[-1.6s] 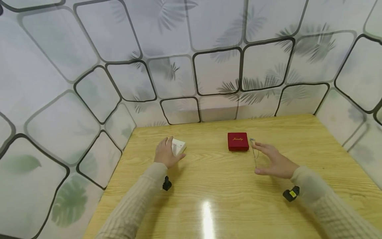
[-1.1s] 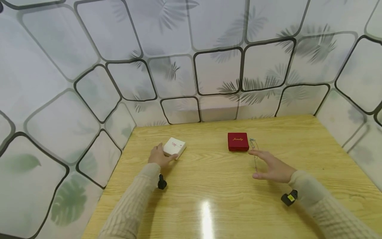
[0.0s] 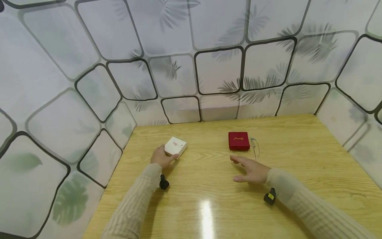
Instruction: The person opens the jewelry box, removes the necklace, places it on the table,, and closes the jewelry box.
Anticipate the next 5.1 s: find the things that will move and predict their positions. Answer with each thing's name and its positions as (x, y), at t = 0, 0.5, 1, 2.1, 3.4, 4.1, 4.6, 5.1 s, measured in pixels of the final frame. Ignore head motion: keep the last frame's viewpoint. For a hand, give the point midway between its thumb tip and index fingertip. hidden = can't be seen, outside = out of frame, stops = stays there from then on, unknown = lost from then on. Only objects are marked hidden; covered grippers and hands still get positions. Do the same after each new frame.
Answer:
white jewelry box lid: (175, 145) (177, 147) (185, 152) (213, 166) (224, 172) (226, 174) stops
left hand: (171, 150) (173, 152) (181, 156) (206, 169) (218, 173) (220, 174) (223, 174) (224, 177)
right hand: (231, 167) (226, 165) (222, 166) (222, 167) (229, 170) (231, 172) stops

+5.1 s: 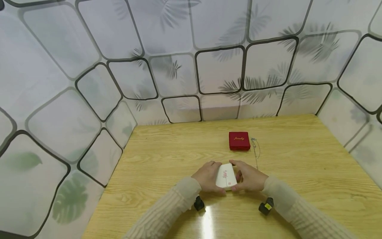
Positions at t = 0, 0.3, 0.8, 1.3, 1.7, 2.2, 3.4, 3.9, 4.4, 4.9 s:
white jewelry box lid: (226, 175) (227, 176) (227, 176) (227, 177) (226, 177) (227, 176) (228, 176) (227, 176) (224, 176) (214, 171)
white jewelry box base: hidden hidden hidden hidden hidden hidden (230, 190) (230, 190) (234, 186) (230, 178)
left hand: (224, 177) (224, 177) (224, 178) (224, 178) (224, 179) (225, 178) (225, 177) (225, 177) (221, 176) (211, 172)

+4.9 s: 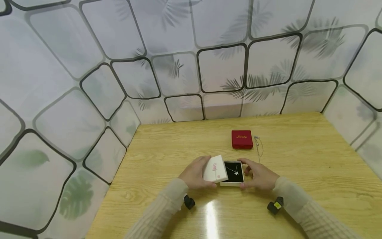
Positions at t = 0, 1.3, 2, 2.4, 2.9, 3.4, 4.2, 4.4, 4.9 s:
white jewelry box lid: (215, 169) (186, 170) (183, 172) (183, 173) stops
left hand: (213, 170) (184, 172) (181, 175) (181, 175) (182, 173) (194, 169) (219, 171) (222, 171) (226, 172)

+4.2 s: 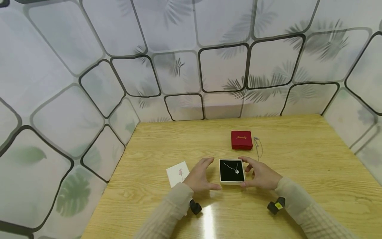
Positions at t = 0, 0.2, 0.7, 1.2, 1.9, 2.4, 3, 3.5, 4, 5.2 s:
silver butterfly pendant necklace: (236, 171) (236, 171) (235, 173) (235, 173) (234, 174) (234, 175) (233, 175) (231, 174) (230, 174) (229, 171)
right hand: (239, 170) (238, 170) (237, 172) (237, 172) (236, 168) (230, 172) (225, 173) (224, 173) (223, 176) (226, 168)

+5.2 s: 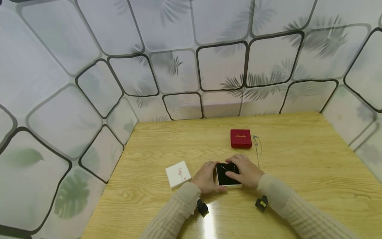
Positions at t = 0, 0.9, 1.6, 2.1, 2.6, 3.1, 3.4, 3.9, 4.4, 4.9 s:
black foam insert: (227, 174) (228, 175) (229, 170) (229, 169) (229, 169) (227, 167) (226, 166) stops
left hand: (224, 175) (222, 174) (223, 173) (222, 166) (222, 167) (220, 165) stops
right hand: (226, 167) (227, 166) (229, 159) (229, 159) (229, 159) (232, 156) (233, 158) (230, 166) stops

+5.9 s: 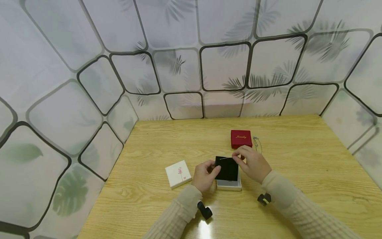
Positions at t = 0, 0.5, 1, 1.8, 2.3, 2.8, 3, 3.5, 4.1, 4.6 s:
black foam insert: (227, 169) (226, 168) (228, 170) (231, 177) (231, 179) (231, 179) (231, 178) (230, 175) stops
silver butterfly pendant necklace: (231, 157) (233, 154) (234, 153) (234, 150) (235, 149) (235, 147) (236, 145) (244, 142) (248, 138) (249, 137)
right hand: (233, 158) (234, 155) (235, 153) (235, 150) (234, 147) (234, 142) (236, 140) (243, 135) (250, 129) (249, 125)

